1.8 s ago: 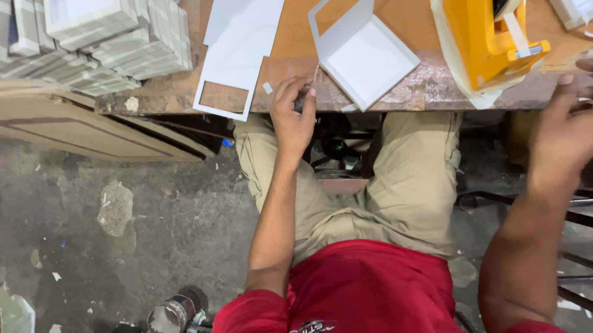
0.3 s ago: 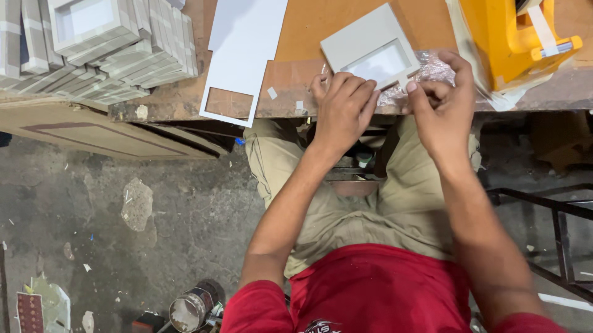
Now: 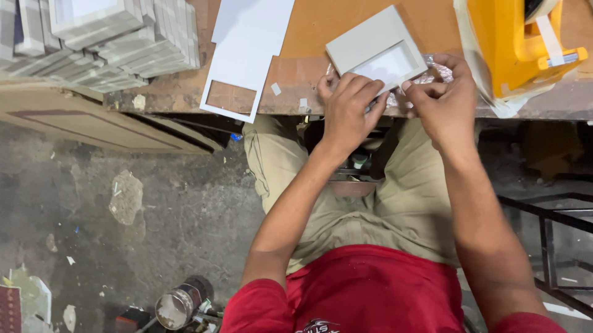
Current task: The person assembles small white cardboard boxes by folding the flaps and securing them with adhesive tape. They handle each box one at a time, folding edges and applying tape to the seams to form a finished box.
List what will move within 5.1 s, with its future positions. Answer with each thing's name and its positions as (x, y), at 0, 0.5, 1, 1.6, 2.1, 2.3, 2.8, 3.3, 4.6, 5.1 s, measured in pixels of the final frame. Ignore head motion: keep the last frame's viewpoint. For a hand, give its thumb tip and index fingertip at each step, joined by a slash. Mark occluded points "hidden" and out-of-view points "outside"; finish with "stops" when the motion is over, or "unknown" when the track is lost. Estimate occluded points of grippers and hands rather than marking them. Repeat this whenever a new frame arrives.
grey-white cardboard box with window: (377, 53) (376, 54) (378, 53) (387, 55) (388, 61) (387, 71) (413, 122) (355, 53) (342, 51) (351, 53)
small strip of tape: hidden hidden hidden hidden hidden hidden hidden hidden (590, 83) (480, 123)
left hand: (386, 95)/(381, 87) (387, 97)/(382, 88) (386, 99)/(384, 79) (384, 99)/(378, 13) (387, 112)/(361, 28) (385, 133)/(353, 44) (400, 194)/(377, 90) (369, 102)/(319, 40) (356, 93)/(324, 35) (327, 70)/(343, 54)
right hand: (409, 83)/(434, 58) (400, 83)/(429, 59) (400, 85)/(429, 61) (406, 86)/(418, 71) (409, 100)/(413, 90) (412, 121)/(423, 105) (426, 148)/(444, 121) (576, 76)/(589, 66) (591, 94)/outside (484, 131)/(516, 112)

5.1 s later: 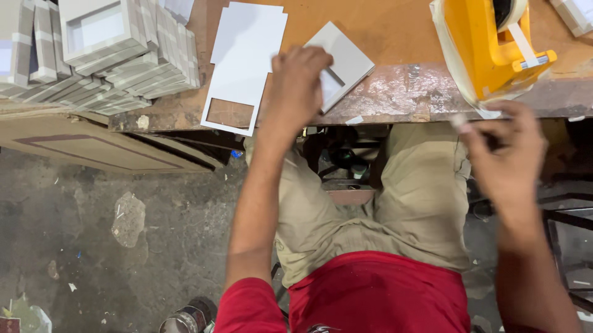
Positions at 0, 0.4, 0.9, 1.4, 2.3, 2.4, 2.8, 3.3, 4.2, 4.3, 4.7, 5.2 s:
grey-white cardboard box with window: (335, 65) (325, 63) stops
small strip of tape: (459, 121) (362, 78) (347, 81) (379, 35) (376, 43) (377, 44) (376, 43) (364, 76) (348, 80) stops
left hand: (314, 81)/(327, 66) (344, 95)/(339, 86) (343, 93)/(336, 87) (343, 92)/(338, 86) (347, 93)/(343, 89) (347, 95)/(342, 88) (344, 94)/(339, 89) stops
right hand: (463, 128)/(490, 109) (368, 84)/(385, 54) (353, 81)/(371, 51) (380, 70)/(402, 20) (378, 66)/(393, 17) (378, 66)/(393, 19) (374, 68)/(391, 21) (368, 81)/(385, 44) (351, 81)/(369, 55) stops

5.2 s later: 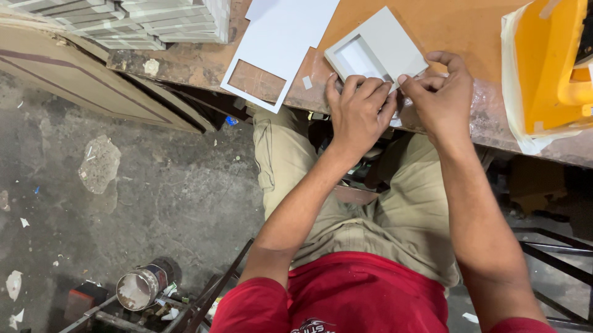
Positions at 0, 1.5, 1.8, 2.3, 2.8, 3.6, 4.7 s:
grey-white cardboard box with window: (376, 53) (390, 55) (395, 55) (429, 120) (405, 156) (366, 82) (375, 86)
left hand: (394, 94)/(388, 87) (396, 94)/(389, 22) (404, 98)/(387, 12) (415, 179)/(396, 82) (361, 183)/(394, 118) (348, 67)/(342, 50) (355, 74)/(348, 51)
right hand: (404, 78)/(429, 56) (406, 86)/(430, 66) (414, 91)/(425, 74) (435, 162)/(446, 148) (436, 147)/(445, 115) outside (563, 154)/(585, 150)

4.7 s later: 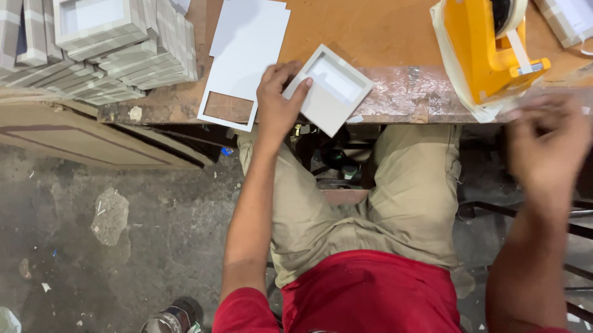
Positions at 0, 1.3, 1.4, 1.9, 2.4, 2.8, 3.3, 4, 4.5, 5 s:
grey-white cardboard box with window: (328, 90) (324, 87) (325, 88) (325, 100) (352, 144) (338, 144) (298, 113) (310, 94) (319, 96) (345, 92)
small strip of tape: hidden hidden hidden hidden hidden hidden hidden (520, 49) (542, 101) (367, 117)
left hand: (308, 83)/(297, 64) (336, 125)/(308, 71) (336, 126)/(308, 70) (339, 139)/(294, 84) (354, 197)/(306, 128) (326, 166)/(294, 134) (288, 133)/(292, 129) (310, 123)/(314, 119) (319, 124)/(325, 122) (343, 122)/(349, 124)
right hand: (512, 119)/(528, 111) (345, 112)/(364, 97) (342, 112)/(364, 98) (350, 135)/(359, 118) (372, 142)/(374, 134) (375, 140)/(378, 121) (508, 49)/(516, 52) (521, 54)/(557, 40) (543, 109)/(563, 105) (373, 119)/(388, 114)

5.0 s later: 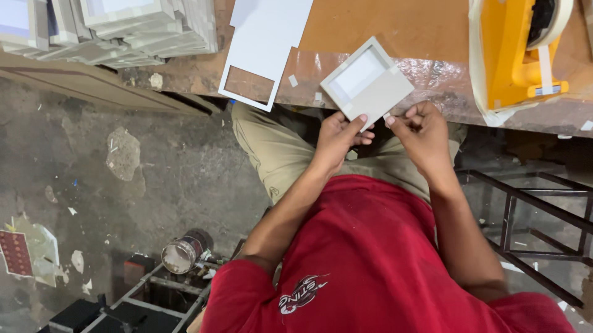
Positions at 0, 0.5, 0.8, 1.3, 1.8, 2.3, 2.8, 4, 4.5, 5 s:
grey-white cardboard box with window: (367, 84) (366, 82) (365, 84) (366, 84) (366, 83) (369, 89) (366, 100) (366, 101) (357, 91) (356, 83)
small strip of tape: (386, 117) (384, 116) (384, 118) (380, 122) (383, 117) (386, 124) (391, 148) hidden hidden hidden
left hand: (361, 116)/(366, 116) (361, 118)/(365, 118) (362, 120)/(365, 119) (363, 120)/(366, 118) (364, 121)/(367, 119) (363, 122)/(372, 122) (363, 151)/(370, 149) (337, 108)/(330, 103) (342, 110)/(308, 92) (384, 134)/(358, 94)
right hand: (391, 120)/(407, 116) (389, 117)/(406, 116) (389, 119)/(405, 115) (387, 125)/(409, 122) (386, 117)/(406, 119) (387, 122)/(410, 113) (395, 147)/(415, 133) (424, 104)/(429, 99) (412, 96)/(415, 91) (418, 92)/(422, 88)

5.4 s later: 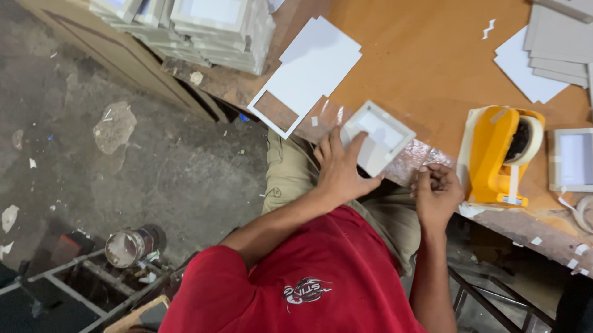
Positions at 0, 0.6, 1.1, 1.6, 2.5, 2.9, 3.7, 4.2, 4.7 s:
grey-white cardboard box with window: (376, 139) (194, 30) (203, 10) stops
flat white cardboard blank with window: (306, 76) (306, 76) (306, 76) (299, 85) (324, 115) (354, 125) (350, 119) (352, 129) (365, 138)
left hand: (377, 176)/(363, 131) (231, 37)/outside (275, 61)/(244, 32) (292, 143)/(289, 124) (320, 82)/(298, 53) (316, 89)/(308, 81) (298, 89)/(299, 83) (304, 96)/(293, 96) (319, 83)/(315, 79)
right hand: (423, 169)/(428, 167) (420, 169)/(425, 169) (420, 168)/(426, 167) (418, 169)/(423, 169) (351, 152)/(370, 143) (408, 134)/(415, 130) (412, 142)/(419, 144) (386, 177)/(384, 179) (419, 173)/(419, 173)

